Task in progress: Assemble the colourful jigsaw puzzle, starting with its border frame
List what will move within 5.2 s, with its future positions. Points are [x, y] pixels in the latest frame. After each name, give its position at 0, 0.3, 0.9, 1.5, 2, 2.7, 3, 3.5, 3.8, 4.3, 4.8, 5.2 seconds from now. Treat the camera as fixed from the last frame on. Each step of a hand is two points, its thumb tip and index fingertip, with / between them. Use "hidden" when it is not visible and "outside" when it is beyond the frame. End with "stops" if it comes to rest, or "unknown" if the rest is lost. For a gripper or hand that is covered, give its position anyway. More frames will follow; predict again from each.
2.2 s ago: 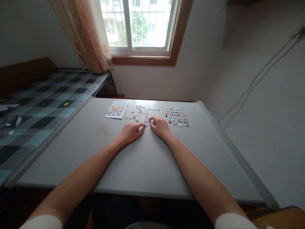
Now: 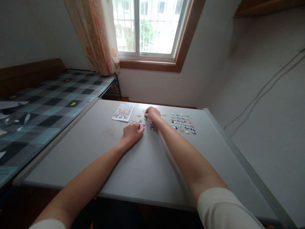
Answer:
blue and white jigsaw piece: [145, 115] [145, 115] [159, 115] [158, 125] [157, 126] [155, 130] stops
left hand: [142, 126]/[139, 131] [142, 126]/[139, 131] [143, 127]/[140, 132] [146, 130]/[144, 133] [151, 134]/[154, 132] [151, 134]/[153, 133] [151, 134]/[154, 133] [151, 135]/[154, 133] [151, 135]/[154, 133] [151, 134]/[153, 134] [151, 135]/[154, 131] [151, 135]/[154, 131]
right hand: [146, 115]/[145, 114] [145, 115]/[144, 114] [160, 114]/[159, 112] [158, 124]/[156, 123] [157, 125]/[156, 125] [155, 129]/[154, 130] [155, 129]/[153, 129] [154, 129]/[153, 128] [154, 129]/[153, 128] [157, 127]/[155, 126] stops

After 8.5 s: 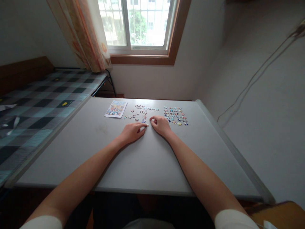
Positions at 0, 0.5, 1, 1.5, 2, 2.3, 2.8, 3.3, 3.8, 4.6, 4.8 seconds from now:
right hand: [152, 122]/[150, 121] [152, 121]/[150, 121] [152, 121]/[150, 121] [152, 121]/[150, 121] [152, 122]/[150, 121] [152, 122]/[149, 121] [152, 122]/[150, 121] [152, 122]/[150, 121] [152, 122]/[150, 121] [149, 115]/[147, 115] [143, 109]/[142, 108]

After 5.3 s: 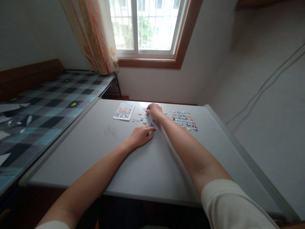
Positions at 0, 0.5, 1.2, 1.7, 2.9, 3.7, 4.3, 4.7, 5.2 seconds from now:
dark blue jigsaw piece: [147, 111] [147, 112] [147, 109] [162, 119] [161, 123] [158, 127] [156, 127] stops
right hand: [146, 111]/[147, 111] [148, 113]/[147, 112] [149, 110]/[147, 109] [162, 117]/[162, 117] [163, 123]/[163, 122] [159, 127]/[160, 126] [158, 128]/[157, 127] stops

